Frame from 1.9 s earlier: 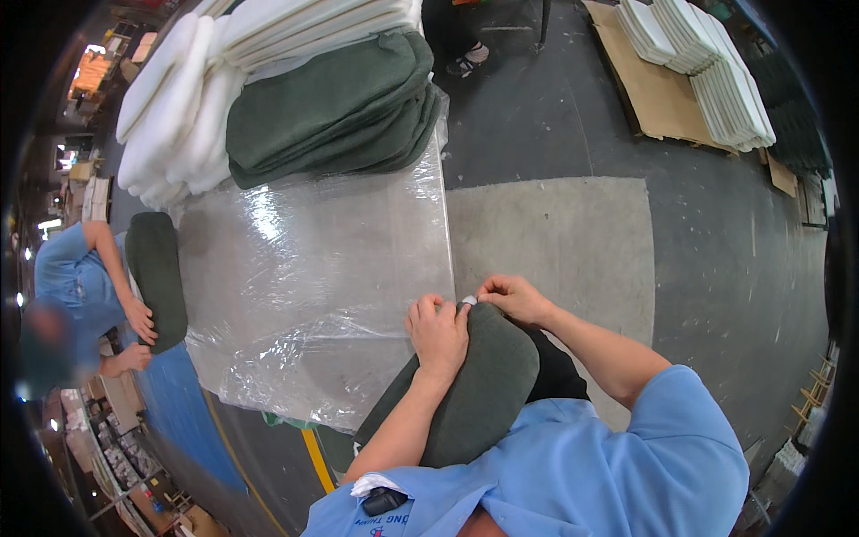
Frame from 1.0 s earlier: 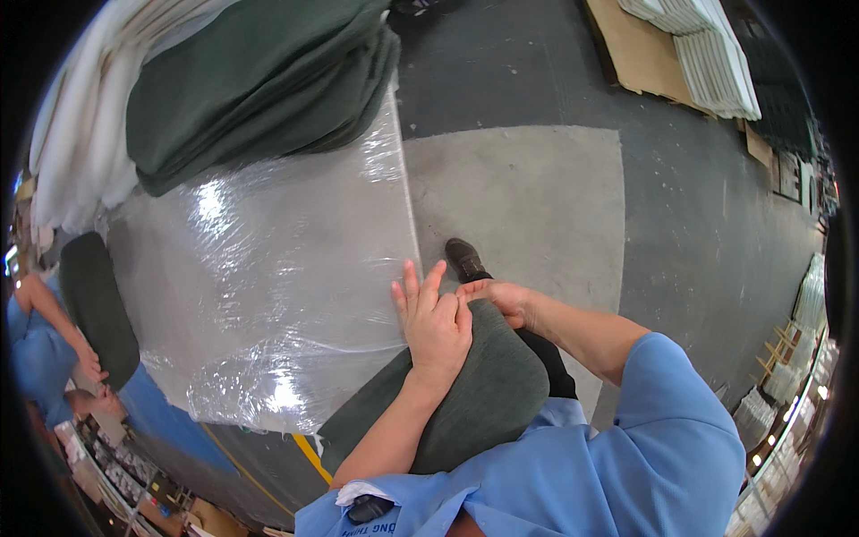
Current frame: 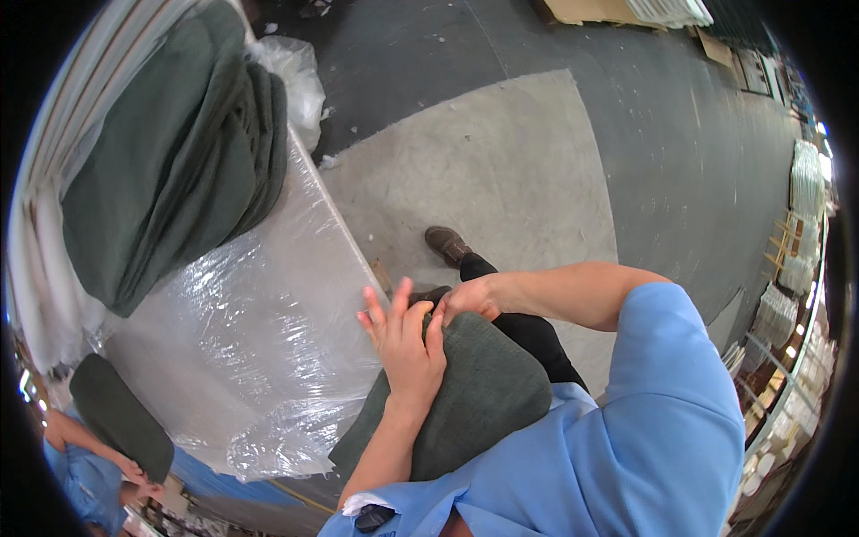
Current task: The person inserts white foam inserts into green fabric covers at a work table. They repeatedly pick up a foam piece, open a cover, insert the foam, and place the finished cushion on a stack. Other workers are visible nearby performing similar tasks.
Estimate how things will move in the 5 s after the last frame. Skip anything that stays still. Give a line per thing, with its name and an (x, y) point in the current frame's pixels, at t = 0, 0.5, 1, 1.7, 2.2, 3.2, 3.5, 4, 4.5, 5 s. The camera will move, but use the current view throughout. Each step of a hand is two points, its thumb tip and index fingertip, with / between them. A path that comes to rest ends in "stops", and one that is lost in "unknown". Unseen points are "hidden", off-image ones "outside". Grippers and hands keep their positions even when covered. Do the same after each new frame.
green fabric cushion with foam insert: (467, 396) (463, 404) (425, 412) (324, 423) (375, 470) (416, 435) (416, 437) (418, 438) (421, 418) (447, 404)
left hand: (440, 317)/(433, 315) (467, 321)/(470, 314) (467, 334)/(461, 299) (359, 496)/(325, 471) (383, 518)/(339, 500) (469, 361)/(457, 352) (456, 367)/(444, 354) (460, 376)/(448, 366) (458, 338)/(446, 348) (462, 315)/(450, 323)
right hand: (434, 328)/(430, 333) (500, 323)/(495, 312) (453, 302)/(461, 296) (430, 338)/(420, 322) (422, 405)/(421, 380) (446, 377)/(444, 375) (461, 374)/(450, 377) (460, 369)/(446, 375) (462, 342)/(448, 351) (467, 319)/(454, 326)

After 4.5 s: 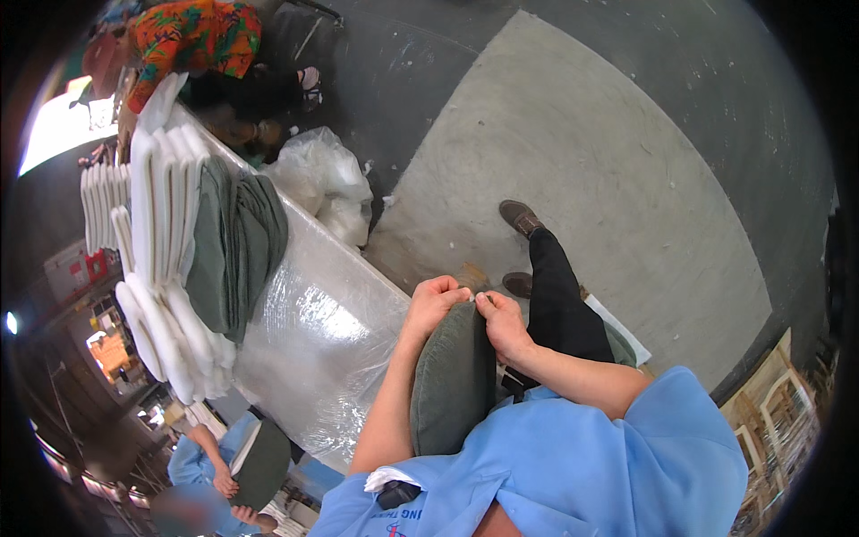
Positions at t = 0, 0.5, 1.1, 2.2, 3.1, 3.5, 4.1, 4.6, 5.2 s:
green fabric cushion with foam insert: (452, 376) (484, 361) (491, 354) (519, 324) (492, 326) (503, 329) (479, 329) (509, 324) (459, 341)
left hand: (468, 291)/(458, 303) (468, 269)/(462, 280) (469, 276)/(464, 293) (468, 251)/(469, 267) (442, 262)/(445, 276) (441, 266)/(443, 282) (425, 255)/(427, 273) (444, 257)/(445, 271) (451, 369)/(442, 343)
right hand: (478, 294)/(469, 307) (476, 271)/(468, 282) (473, 270)/(471, 284) (473, 254)/(482, 272) (454, 279)/(462, 286) (463, 287)/(465, 288) (430, 249)/(438, 267) (456, 253)/(464, 268) (435, 255)/(475, 259)

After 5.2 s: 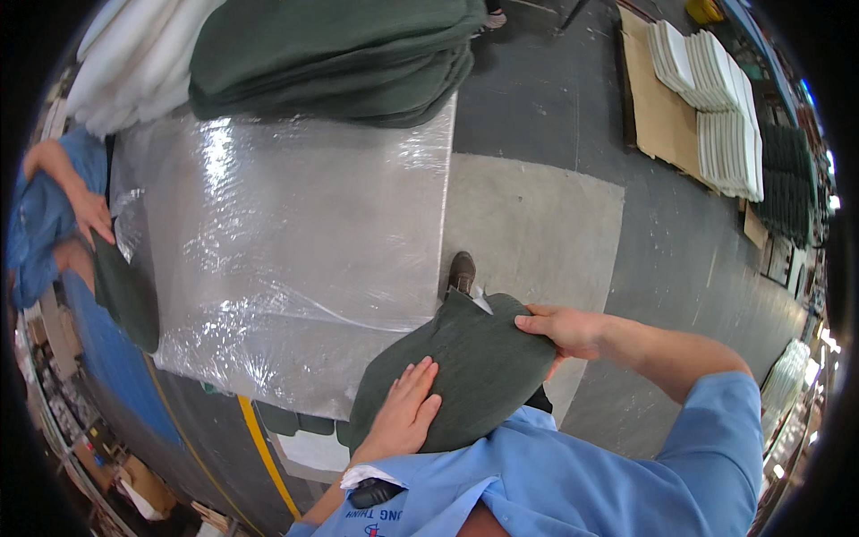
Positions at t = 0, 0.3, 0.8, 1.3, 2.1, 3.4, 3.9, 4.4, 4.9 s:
green fabric cushion with foam insert: (456, 373) (456, 378) (431, 366) (396, 365) (381, 375) (215, 407) (364, 413) (392, 404) (418, 383)
left hand: (437, 391)/(435, 360) (449, 385)/(448, 355) (383, 364)/(357, 346) (340, 353)/(332, 356) (331, 393)/(335, 401) (368, 415)/(361, 388) (319, 422)/(330, 410) (372, 389)/(363, 387) (357, 396)/(354, 399)
right hand: (513, 311)/(507, 327) (482, 293)/(491, 312) (410, 283)/(426, 283) (353, 310)/(367, 286) (344, 293)/(357, 278) (312, 445)/(258, 375) (414, 422)/(360, 451) (435, 414)/(396, 444) (372, 336)/(359, 330)

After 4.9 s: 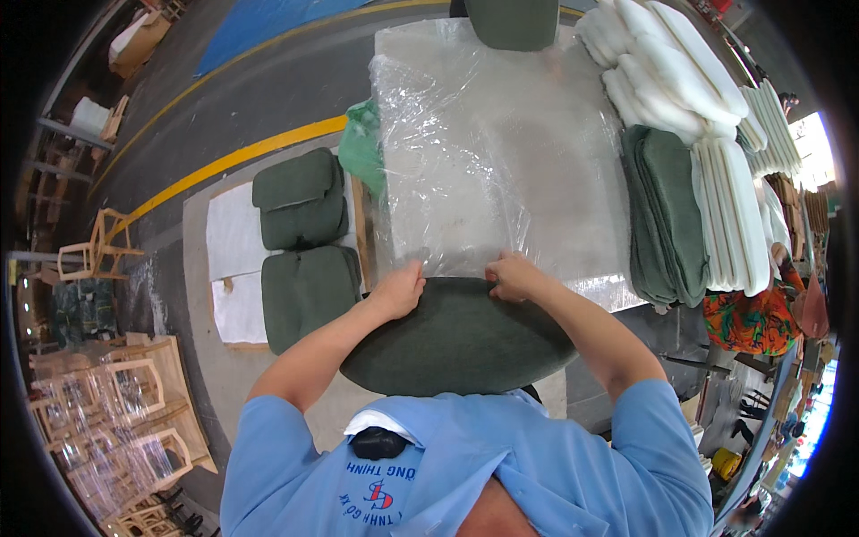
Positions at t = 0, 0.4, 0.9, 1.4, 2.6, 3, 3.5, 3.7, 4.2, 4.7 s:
green fabric cushion with foam insert: (456, 336) (458, 338) (457, 335) (459, 333) (462, 354) (458, 336) (470, 214) (470, 217) (447, 224) (468, 223)
left hand: (424, 282)/(415, 280) (431, 284)/(416, 288) (421, 268)/(412, 269) (361, 343)/(342, 335) (374, 319)/(382, 332) (354, 294)/(361, 311) (373, 92)/(394, 101) (424, 83)/(442, 96) (411, 95)/(439, 107) (418, 86)/(459, 103)
right hand: (494, 287)/(488, 274) (488, 272)/(491, 273) (489, 263)/(492, 259) (554, 324)/(554, 331) (541, 294)/(546, 318) (552, 283)/(541, 302) (519, 348)/(554, 303) (478, 349)/(515, 299) (486, 161)/(478, 152) (434, 114)/(429, 113)

